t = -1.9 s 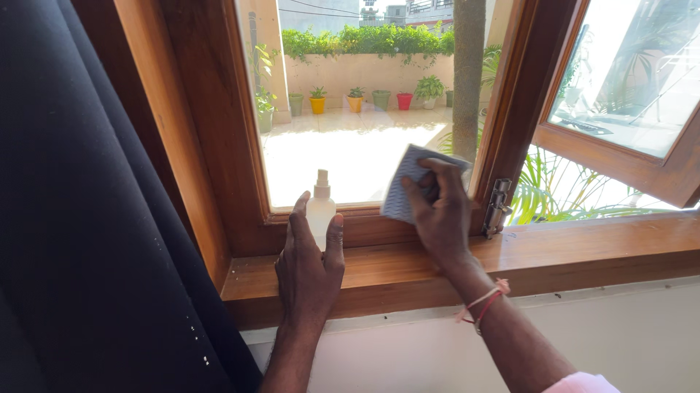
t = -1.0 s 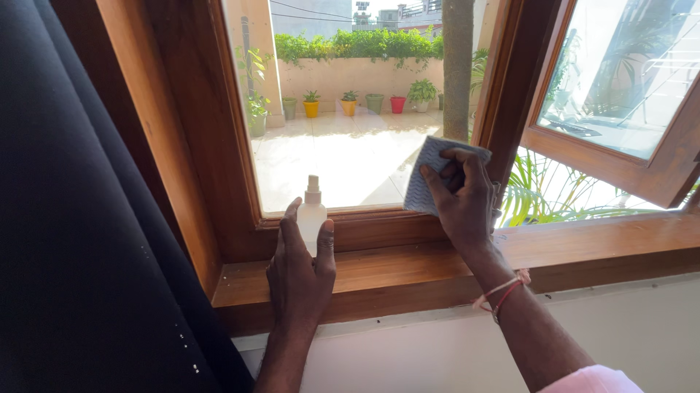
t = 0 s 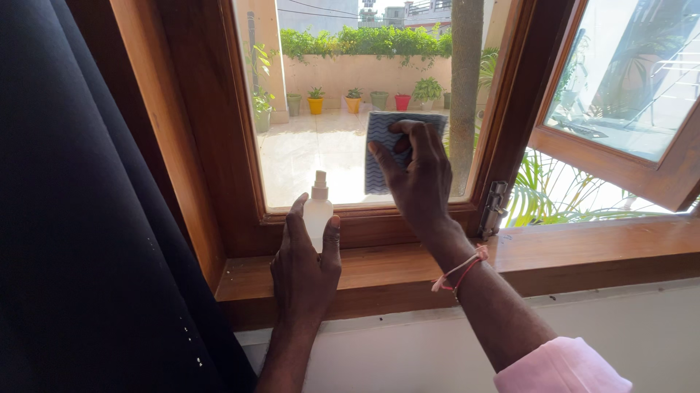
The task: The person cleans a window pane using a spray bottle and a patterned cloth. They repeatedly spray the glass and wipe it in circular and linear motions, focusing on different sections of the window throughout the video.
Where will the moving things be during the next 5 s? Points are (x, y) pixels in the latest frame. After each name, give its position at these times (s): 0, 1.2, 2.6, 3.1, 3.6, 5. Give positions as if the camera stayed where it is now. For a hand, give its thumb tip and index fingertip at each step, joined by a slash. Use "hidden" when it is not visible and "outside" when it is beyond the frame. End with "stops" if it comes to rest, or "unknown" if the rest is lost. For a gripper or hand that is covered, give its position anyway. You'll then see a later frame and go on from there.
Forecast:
small white spray bottle: (318, 215) (299, 209) (279, 211) (281, 210) (287, 209) (299, 211)
blue wavy-patterned cloth: (404, 154) (333, 188) (301, 174) (302, 177) (309, 181) (348, 163)
left hand: (335, 218)/(305, 196) (315, 215)/(284, 190) (298, 216)/(265, 192) (299, 217)/(265, 191) (305, 215)/(269, 190) (315, 216)/(281, 191)
right hand: (369, 149)/(391, 132) (317, 195)/(322, 170) (293, 182)/(281, 148) (296, 185)/(284, 153) (302, 187)/(293, 157) (326, 169)/(335, 138)

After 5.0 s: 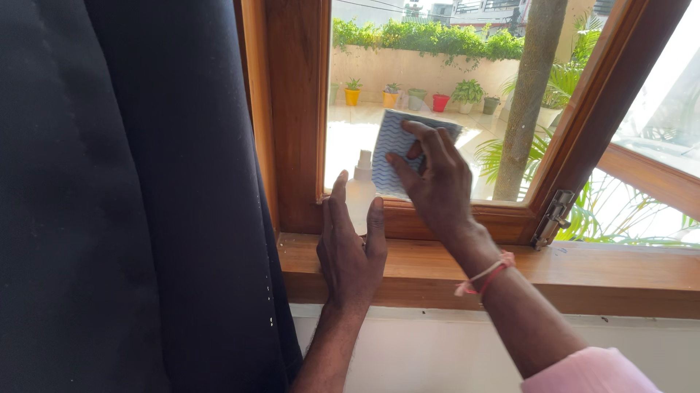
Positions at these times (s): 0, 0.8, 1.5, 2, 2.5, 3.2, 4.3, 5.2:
small white spray bottle: (361, 195) (361, 194) (392, 193) (403, 193) stops
blue wavy-patterned cloth: (413, 154) (441, 177) (484, 160) (500, 149) (481, 172) (496, 164) (499, 155) (484, 183)
left hand: (378, 202)/(345, 174) (379, 204)/(344, 174) (410, 202)/(379, 175) (424, 200)/(389, 185) stops
right hand: (390, 157)/(404, 127) (412, 174)/(429, 149) (453, 157)/(476, 132) (467, 146)/(496, 122) (454, 171)/(482, 145) (469, 154)/(492, 137) (468, 146)/(494, 128) (452, 176)/(477, 156)

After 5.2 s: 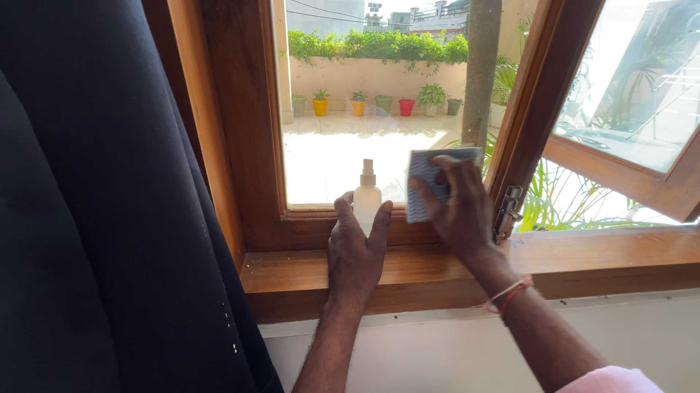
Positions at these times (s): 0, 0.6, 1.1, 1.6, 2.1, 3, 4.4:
blue wavy-patterned cloth: (443, 186) (452, 174) (443, 185) (433, 188) (423, 195) (426, 166) (442, 163)
right hand: (413, 182)/(434, 161) (426, 169)/(447, 150) (416, 181)/(435, 160) (406, 186)/(424, 165) (396, 194)/(414, 173) (396, 164)/(418, 146) (411, 158)/(432, 139)

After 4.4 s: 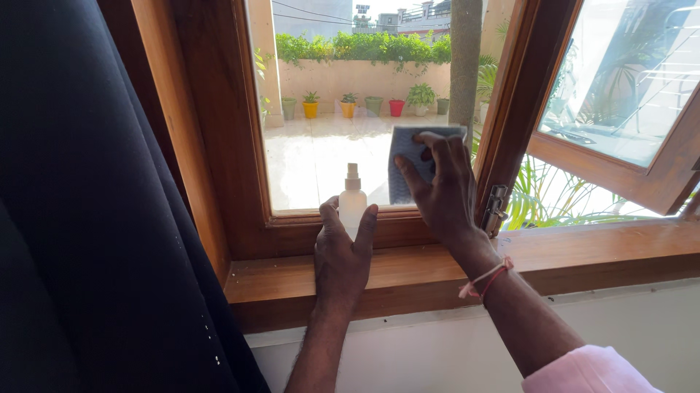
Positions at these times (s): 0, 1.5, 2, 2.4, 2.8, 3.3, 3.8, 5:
small white spray bottle: (352, 206) (337, 207) (283, 224) (277, 226) (279, 225) (281, 227) (280, 228) (275, 226)
blue wavy-patterned cloth: (427, 165) (396, 181) (377, 176) (343, 166) (357, 137) (349, 157) (349, 154) (311, 149)
left hand: (373, 209)/(343, 201) (358, 208)/(328, 198) (304, 223)/(271, 213) (300, 225)/(269, 218) stops
right hand: (395, 161)/(416, 142) (368, 180)/(384, 157) (352, 177)/(365, 153) (320, 174)/(330, 150) (326, 142)/(339, 119) (323, 162)/(332, 138) (319, 159)/(329, 135) (281, 162)/(288, 134)

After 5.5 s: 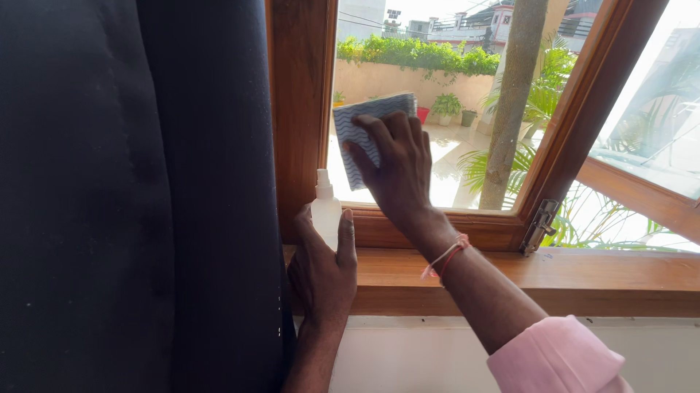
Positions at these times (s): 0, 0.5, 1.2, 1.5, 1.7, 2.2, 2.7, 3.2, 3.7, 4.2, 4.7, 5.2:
small white spray bottle: (326, 214) (325, 214) (327, 210) (328, 214) (327, 215) (363, 213) (375, 217) stops
blue wavy-patterned cloth: (377, 140) (379, 150) (362, 176) (412, 174) (387, 170) (448, 164) (486, 166) (503, 175) (500, 196) (472, 205) (443, 196) (429, 176)
left hand: (348, 218)/(315, 207) (348, 219)/(314, 206) (348, 217)/(315, 203) (349, 218)/(318, 206) (348, 217)/(317, 207) (383, 217)/(353, 206) (397, 220)/(362, 211) stops
right hand: (350, 150)/(359, 126) (350, 159)/(359, 136) (342, 189)/(347, 166) (385, 178)/(394, 156) (363, 174)/(372, 152) (417, 166)/(436, 143) (454, 163)/(477, 144) (471, 171)/(497, 151) (474, 187)/(499, 172) (446, 201)/(468, 182) (416, 203)/(426, 179) (419, 191)/(415, 167)

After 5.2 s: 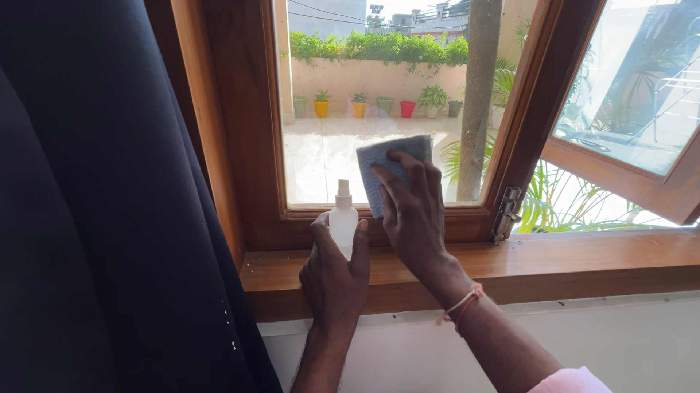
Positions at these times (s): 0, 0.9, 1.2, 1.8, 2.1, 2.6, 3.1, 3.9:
blue wavy-patterned cloth: (396, 176) (437, 172) (405, 187) (393, 180) (438, 166) (427, 183) (417, 193) (441, 175)
right hand: (388, 192)/(381, 168) (417, 182)/(419, 161) (394, 194)/(393, 176) (380, 188)/(381, 172) (421, 171)/(423, 157) (411, 192)/(421, 167) (396, 199)/(402, 178) (422, 180)/(433, 161)

